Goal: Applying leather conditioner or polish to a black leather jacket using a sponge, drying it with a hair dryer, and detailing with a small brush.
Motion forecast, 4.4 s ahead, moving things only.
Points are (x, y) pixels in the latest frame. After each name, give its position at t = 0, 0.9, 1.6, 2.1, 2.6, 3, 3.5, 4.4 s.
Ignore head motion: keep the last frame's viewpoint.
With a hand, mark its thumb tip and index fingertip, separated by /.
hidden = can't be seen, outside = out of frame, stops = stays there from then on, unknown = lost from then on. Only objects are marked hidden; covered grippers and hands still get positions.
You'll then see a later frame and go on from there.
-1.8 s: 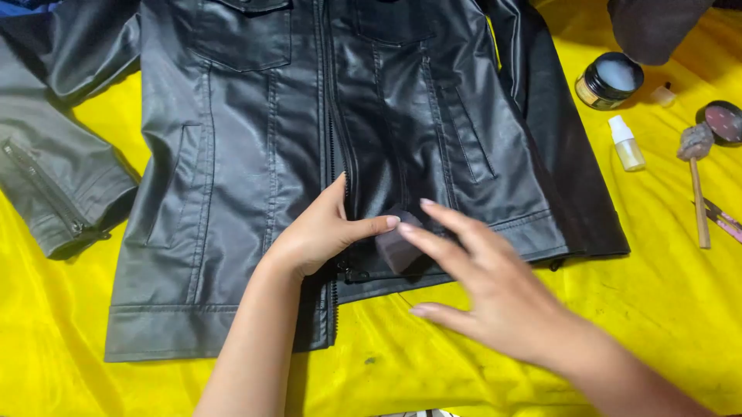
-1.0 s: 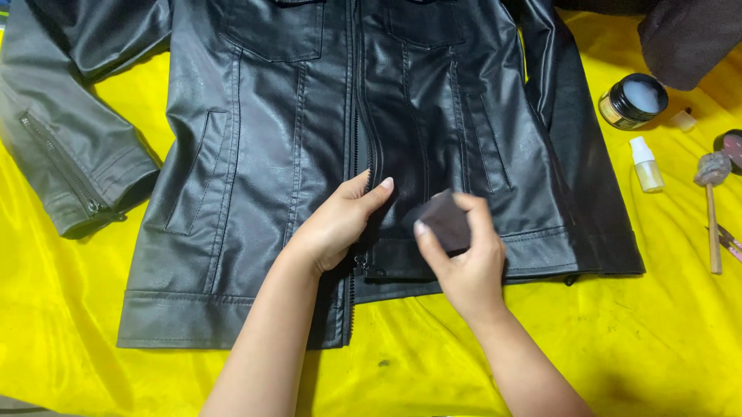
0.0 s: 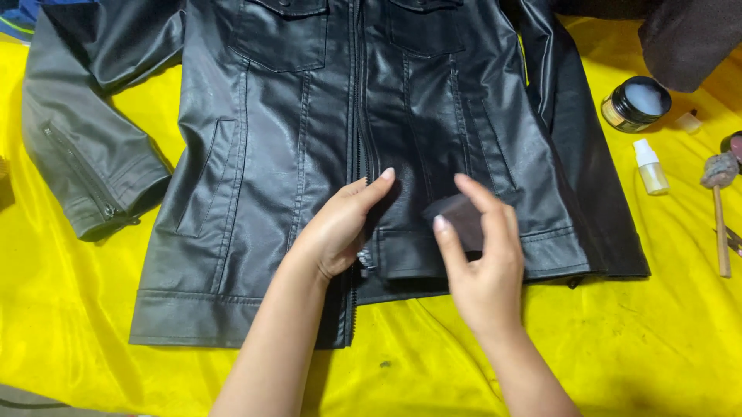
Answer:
black leather jacket: (359, 162) (376, 161) (376, 160) (377, 165) (379, 162) (371, 159) (372, 154) (380, 150)
dark sponge: (457, 221) (455, 268) (501, 255) (485, 252) (475, 251) (494, 248) (514, 244) (469, 252)
left hand: (406, 168)/(416, 177) (417, 223)/(443, 239) (401, 222)/(434, 203) (415, 223)/(436, 186) (430, 229)/(451, 226) (442, 233)/(450, 198) (410, 225)/(430, 185) (372, 209)/(422, 184)
right hand: (442, 221)/(463, 178) (455, 291)/(440, 257) (487, 268)/(487, 239) (468, 251)/(473, 228) (456, 257)/(463, 227) (473, 243)/(487, 221) (497, 244)/(505, 225) (457, 261)/(453, 231)

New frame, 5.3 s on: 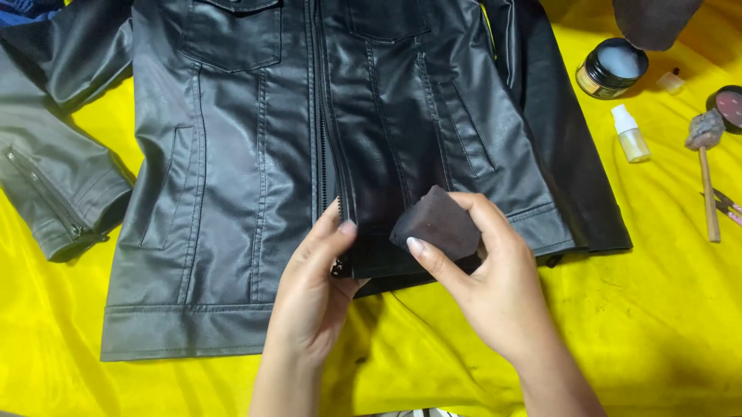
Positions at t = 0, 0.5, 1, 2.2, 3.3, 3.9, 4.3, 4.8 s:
black leather jacket: (325, 153) (326, 156) (326, 156) (328, 153) (354, 143) (351, 135) (358, 137) (379, 134)
dark sponge: (437, 226) (412, 253) (371, 297) hidden (419, 163) (394, 172) (370, 180) (451, 132)
left hand: (354, 225)/(357, 192) (350, 249)/(316, 192) (172, 335)/(128, 298) (248, 324)/(273, 251) (364, 206)/(345, 165) (312, 70)/(300, 50) (278, 27)/(266, 6) (383, 128)/(366, 83)
right hand: (416, 242)/(434, 205) (407, 290)/(397, 218) (365, 307)/(360, 284) (278, 44)/(267, 49) (400, 179)/(407, 150) (308, 269)/(309, 274) (350, 192)/(354, 160) (436, 139)/(448, 132)

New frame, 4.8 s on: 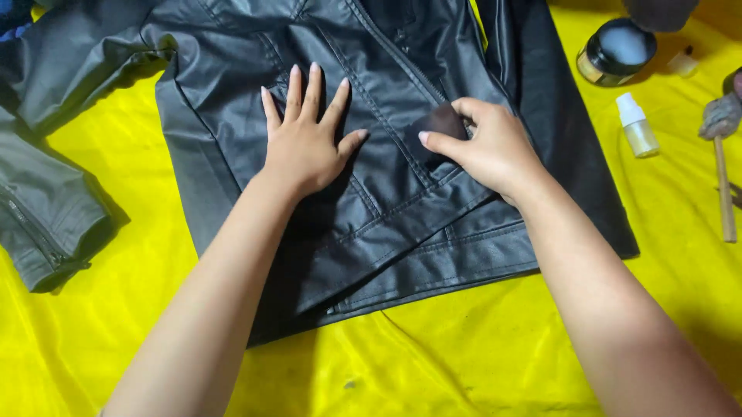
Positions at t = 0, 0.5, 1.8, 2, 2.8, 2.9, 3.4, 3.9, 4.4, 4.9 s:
black leather jacket: (365, 133) (355, 140) (356, 130) (355, 130) (356, 121) (355, 128) (352, 125) (359, 125) (355, 121) (359, 117)
dark sponge: (438, 130) (410, 158) (369, 202) (361, 214) (375, 154) (384, 132) (358, 169) (364, 169) (428, 205) (639, 66)
left hand: (367, 129)/(347, 80) (311, 145)/(280, 139) (309, 120)/(312, 110) (318, 118)/(323, 105) (288, 70)/(324, 79) (288, 72)/(326, 82) (304, 87)/(324, 87) (299, 92)/(323, 94) (302, 92)/(320, 94) (309, 104)/(328, 100)
right hand: (422, 138)/(435, 129) (394, 162)/(395, 124) (338, 214)/(359, 185) (334, 233)/(364, 196) (349, 173)/(364, 131) (358, 142)/(381, 107) (335, 168)/(347, 159) (339, 186)/(352, 145) (410, 230)/(427, 184) (626, 87)/(641, 46)

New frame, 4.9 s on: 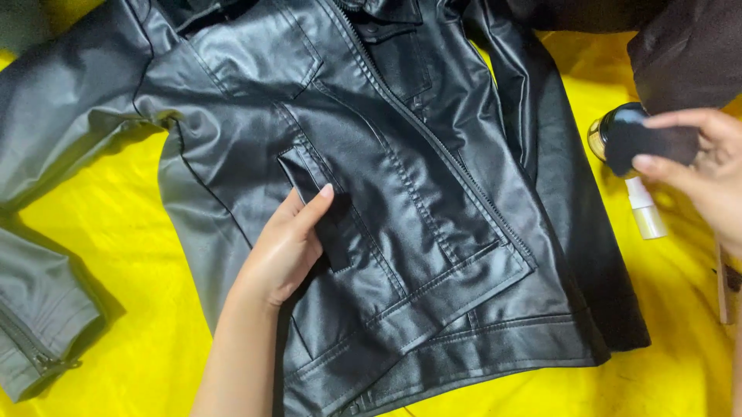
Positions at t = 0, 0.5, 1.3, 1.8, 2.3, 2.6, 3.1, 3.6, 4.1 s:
black leather jacket: (377, 191) (374, 192) (376, 189) (381, 200) (371, 195) (371, 193) (382, 191) (380, 191) (373, 208)
dark sponge: (649, 145) (663, 126) (550, 206) (410, 295) (359, 345) (398, 323) (455, 253) (417, 259) (448, 281)
left hand: (330, 188)/(344, 173) (330, 191)/(341, 176) (324, 187)/(333, 175) (247, 249)/(188, 250) (193, 234)/(167, 239) (192, 304)/(166, 316) (150, 141)/(166, 185) (133, 49)/(104, 44) (223, 253)/(159, 244)
right hand: (636, 163)/(652, 125) (652, 135)/(650, 113) (523, 226)/(553, 177) (401, 319)/(400, 270) (368, 368)/(340, 338) (377, 355)/(382, 290) (435, 276)/(457, 233) (405, 276)/(421, 203) (438, 294)/(442, 232)

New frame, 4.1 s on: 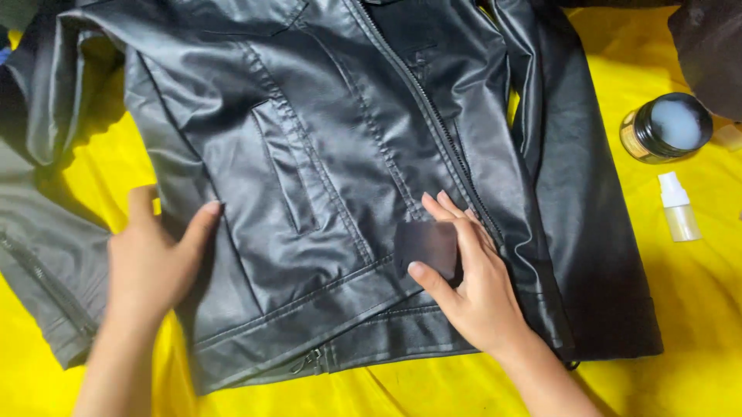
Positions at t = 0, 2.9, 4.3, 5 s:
dark sponge: (425, 251) (659, 260) hidden hidden
black and gold hair dryer: hidden hidden (688, 269) (674, 277)
right hand: (413, 264)/(427, 202) (624, 308)/(597, 290) outside/(570, 384) outside

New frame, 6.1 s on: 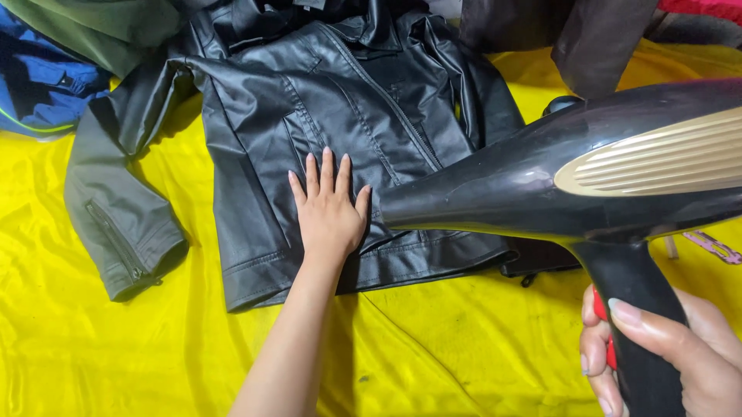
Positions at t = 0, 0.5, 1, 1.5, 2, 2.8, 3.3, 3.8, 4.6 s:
black leather jacket: (348, 156) (348, 156) (348, 156) (348, 156) (348, 156) (348, 156) (350, 150) (346, 155) (331, 161)
black and gold hair dryer: (591, 174) (590, 181) (603, 178) (630, 174) (628, 175) (638, 155) (654, 142) (635, 165) (627, 175)
left hand: (369, 187)/(345, 155) (369, 187)/(345, 156) (370, 188)/(345, 155) (370, 187)/(346, 157) (369, 188)/(347, 155) (448, 227)/(424, 181) (300, 146)/(318, 150) (329, 182)/(329, 173) (69, 250)/(38, 238)
right hand: (613, 300)/(584, 319) (616, 309)/(591, 333) (638, 315)/(609, 330) (677, 313)/(640, 322) (702, 306)/(621, 293) (721, 303)/(650, 277) (721, 306)/(660, 277) (717, 294)/(617, 290) (691, 310)/(625, 309)

